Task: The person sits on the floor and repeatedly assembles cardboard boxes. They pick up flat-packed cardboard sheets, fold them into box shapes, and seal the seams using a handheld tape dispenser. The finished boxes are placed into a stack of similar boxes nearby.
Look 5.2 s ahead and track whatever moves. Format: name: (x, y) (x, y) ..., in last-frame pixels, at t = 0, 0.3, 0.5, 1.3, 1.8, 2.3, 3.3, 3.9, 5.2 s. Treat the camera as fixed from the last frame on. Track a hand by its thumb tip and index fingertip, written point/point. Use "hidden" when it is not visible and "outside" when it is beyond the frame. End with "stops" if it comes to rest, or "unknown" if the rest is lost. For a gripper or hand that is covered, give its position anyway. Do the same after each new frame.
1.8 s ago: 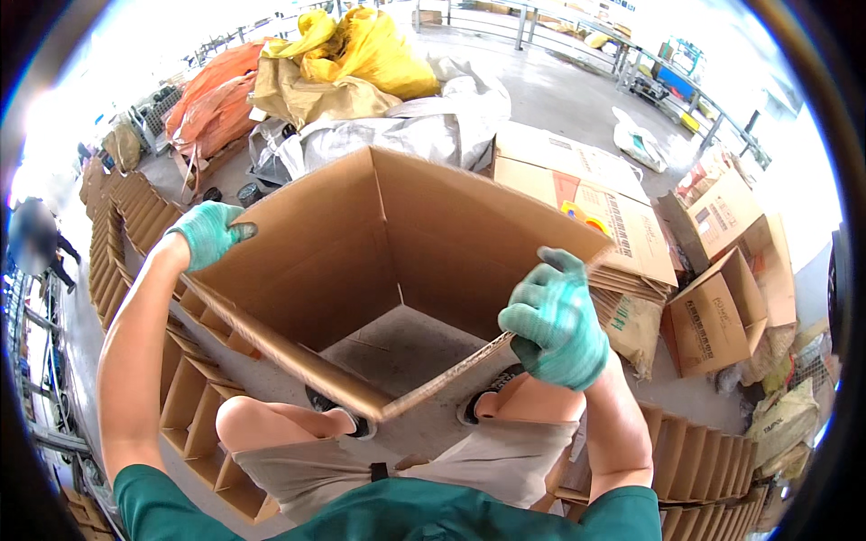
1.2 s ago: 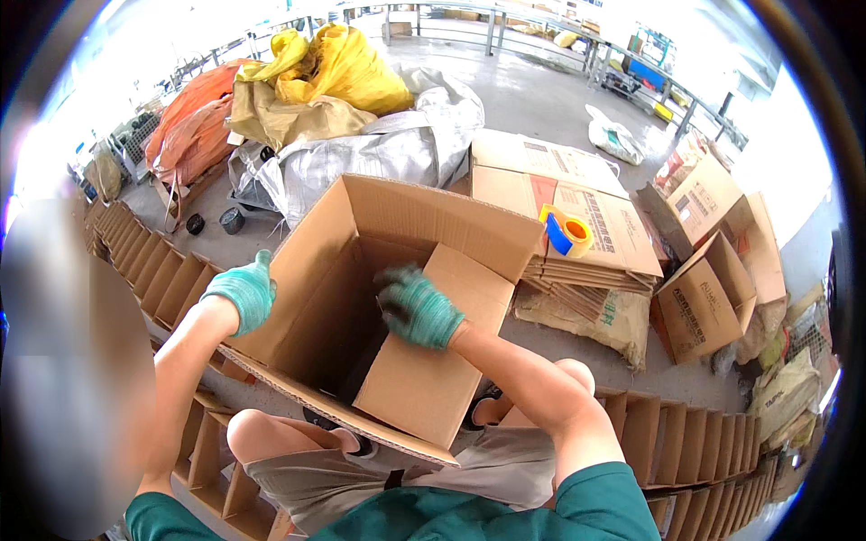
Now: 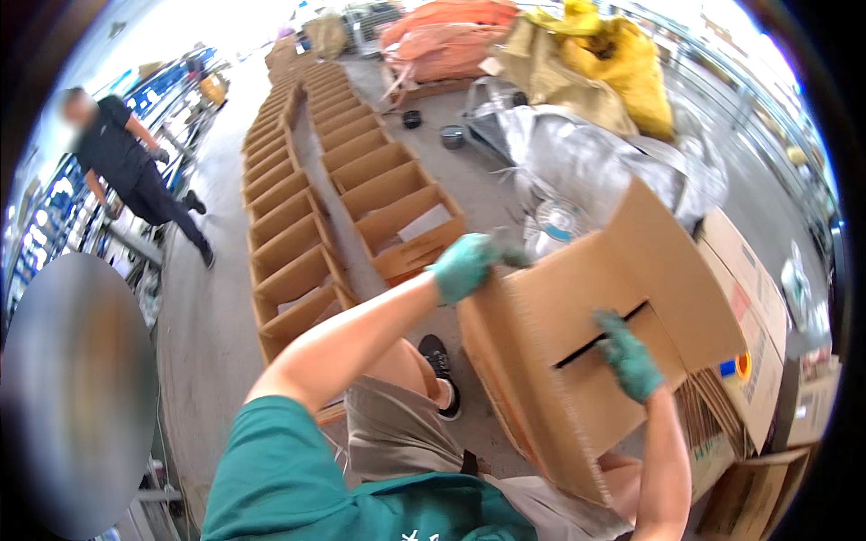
brown cardboard box: (589, 345) (601, 339) (583, 351) (560, 334) (560, 337) (564, 337) (540, 331) (540, 331) (577, 340)
blue and orange tape dispenser: (736, 367) (736, 367) (736, 367) (736, 367) (735, 345) (724, 333) (634, 339) (591, 312) (684, 407)
left hand: (508, 256)/(527, 264) (567, 266)/(556, 255) (559, 276)/(554, 260) (504, 260)/(500, 245) (496, 268)/(510, 249) (500, 269)/(517, 249) (598, 287)/(601, 327) (469, 233)/(476, 245) (503, 321)/(542, 290)
right hand: (603, 345)/(600, 320) (771, 327)/(772, 310) (713, 376)/(716, 356) (630, 352)/(642, 326) (714, 346)/(728, 329) (732, 335)/(735, 317) (649, 346)/(644, 339) (597, 316)/(607, 317) (691, 414)/(703, 406)

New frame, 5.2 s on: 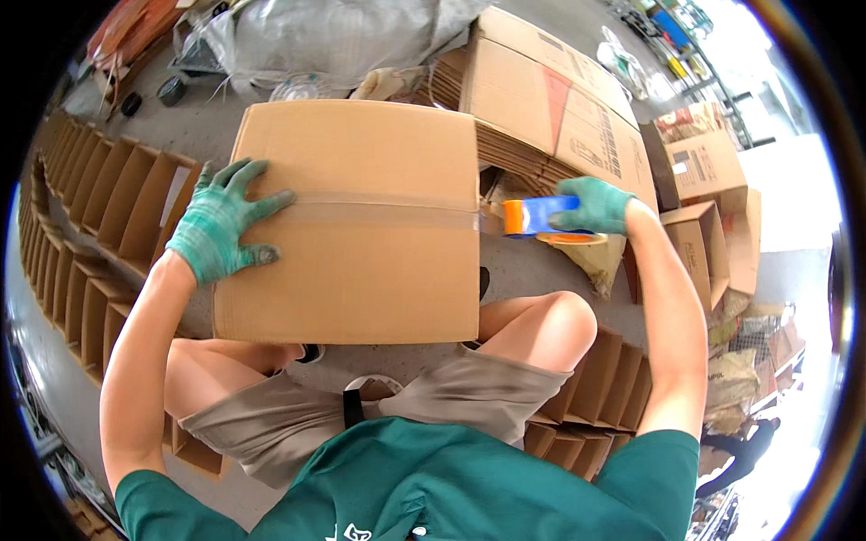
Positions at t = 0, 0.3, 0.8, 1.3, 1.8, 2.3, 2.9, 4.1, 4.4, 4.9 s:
brown cardboard box: (355, 220) (362, 216) (353, 210) (358, 216) (359, 226) (746, 238) (795, 249) (754, 225) stops
brown cardboard box: (555, 108) (555, 108) (555, 108) (555, 108) (555, 108) (555, 108) (555, 108) (563, 114) (559, 118) (554, 126)
blue and orange tape dispenser: (544, 218) (499, 220) (540, 164) (560, 122) (560, 122) (560, 122) (560, 122) (569, 127) (578, 123) (631, 132)
left hand: (264, 255)/(284, 191) (386, 247)/(418, 192) (486, 245)/(456, 228) (298, 197)/(307, 148) (222, 206)/(233, 206) unknown
right hand: (557, 224)/(567, 207) (508, 236)/(497, 199) (539, 176)/(541, 153) (504, 153)/(506, 161) (437, 234)/(452, 207) (727, 470)/(815, 329) (639, 358)/(642, 353) (559, 141)/(571, 119) (576, 139)/(589, 122) (628, 143)/(640, 132)

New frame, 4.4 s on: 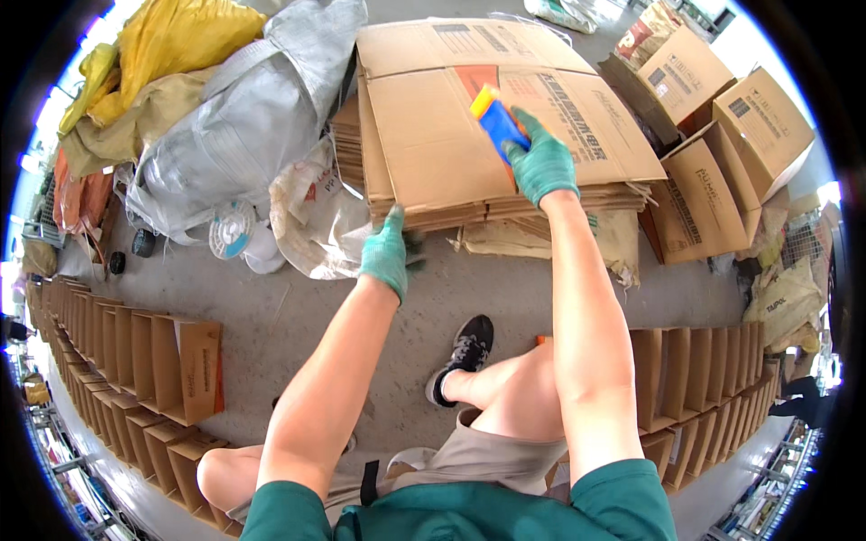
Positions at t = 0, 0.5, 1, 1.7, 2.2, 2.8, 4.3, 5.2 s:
brown cardboard box: (494, 115) (485, 133) (452, 150) (104, 318) (87, 383) (239, 332) (210, 419) (254, 394)
blue and orange tape dispenser: (501, 126) (568, 108) (671, 162) (528, 134) (508, 168) stops
left hand: (398, 204)/(411, 217) (328, 200)/(336, 198) (288, 214)/(273, 185) unknown
right hand: (508, 147)/(517, 115) (570, 126)/(582, 98) (671, 196)/(696, 151) (528, 144)/(532, 112) (267, 73)/(288, 31) (449, 199)/(441, 161) (285, 494)/(275, 516) (272, 374)/(247, 346)

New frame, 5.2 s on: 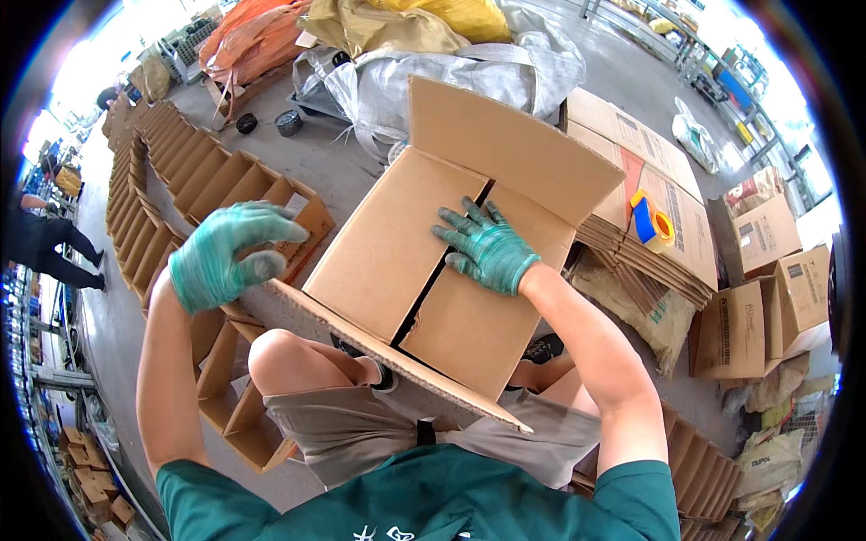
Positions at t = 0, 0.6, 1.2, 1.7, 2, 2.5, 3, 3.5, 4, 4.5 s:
brown cardboard box: (440, 257) (458, 255) (444, 267) (454, 270) (460, 273) (461, 275) (446, 275) (437, 277) stops
blue and orange tape dispenser: (651, 222) (651, 222) (651, 222) (651, 222) (651, 222) (657, 217) (535, 217) (518, 248) (502, 246) (467, 239)
left hand: (298, 260)/(301, 237) (387, 198)/(382, 179) (365, 197)/(370, 183) (367, 213)/(367, 186) (366, 216)/(368, 193) (371, 222)/(374, 195) (378, 222)/(378, 194) (421, 201)/(425, 221) (427, 212)/(434, 220) (341, 222)/(343, 231)
right hand: (451, 256)/(440, 227) (606, 200)/(599, 189) (544, 261)/(538, 238) (537, 273)/(534, 245) (536, 276)/(534, 248) (648, 227)/(661, 204) (570, 204)/(556, 186) (538, 249)/(536, 250) (523, 252)/(528, 248) (484, 238)/(497, 238)

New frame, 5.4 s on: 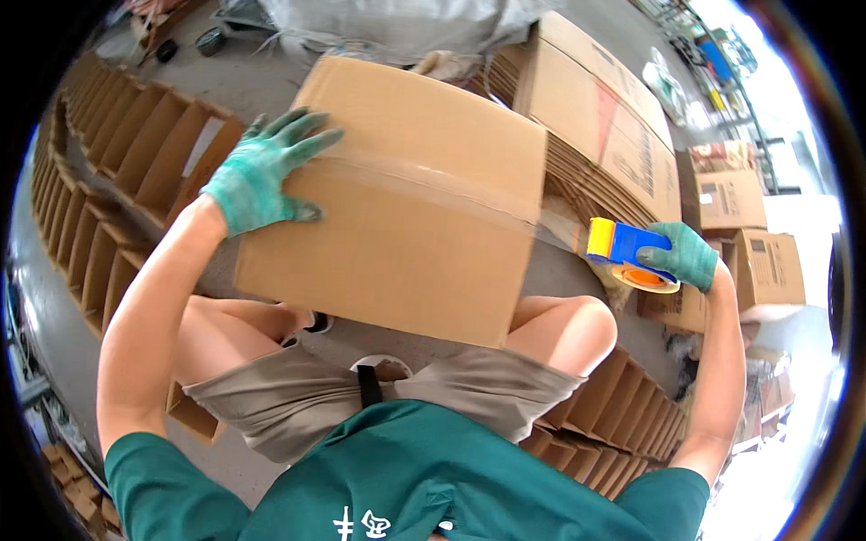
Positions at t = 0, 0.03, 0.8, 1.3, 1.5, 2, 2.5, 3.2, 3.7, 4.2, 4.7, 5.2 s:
brown cardboard box: (399, 200) (399, 199) (406, 197) (455, 194) (462, 201) (403, 198) (522, 246) (740, 526) (767, 426) (690, 370) stops
blue and orange tape dispenser: (629, 253) (631, 256) (546, 246) (612, 126) (609, 131) (606, 133) (606, 133) (606, 133) (606, 133) (606, 133) (606, 133) (591, 127)
left hand: (307, 213)/(339, 131) (306, 214)/(339, 134) (522, 254)/(526, 234) (538, 240)/(551, 234) (453, 180)/(494, 158) (277, 127)/(279, 139) (173, 177)/(200, 133) unknown
right hand: (636, 253)/(642, 249) (638, 258)/(644, 252) (539, 262)/(544, 246) (598, 118)/(599, 122) (581, 120)/(592, 110) (470, 209)/(482, 200) (591, 368)/(631, 261) unknown

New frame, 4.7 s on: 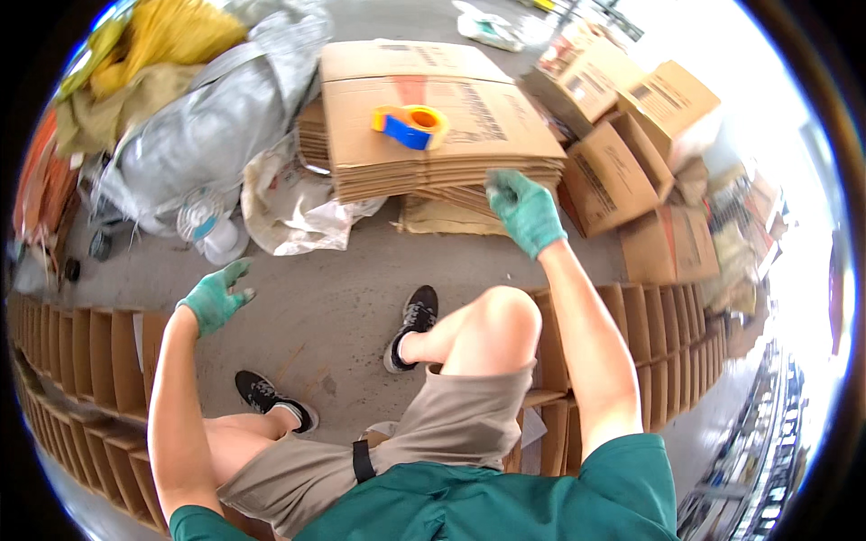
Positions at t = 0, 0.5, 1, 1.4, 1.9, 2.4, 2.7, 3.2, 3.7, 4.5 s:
brown cardboard box: (433, 101) (433, 101) (422, 116) (423, 108) (426, 85) (202, 173) (144, 303) (144, 342) (235, 341) (261, 303)
blue and orange tape dispenser: (410, 127) (405, 127) (446, 106) (463, 85) (563, 66) (542, 84) (438, 126) (432, 131) stops
left hand: (250, 296)/(244, 264) (315, 227)/(307, 191) (338, 167)/(337, 152) (330, 141)/(322, 130) (368, 76)/(361, 79) unknown
right hand: (486, 195)/(489, 175) (418, 149)/(418, 118) (447, 120)/(454, 96) (462, 102)/(475, 79) (557, 66)/(583, 47) (525, 99)/(546, 76) (432, 137)/(431, 113) (200, 213)/(192, 145) (216, 219)/(167, 218) (274, 169)/(244, 173)

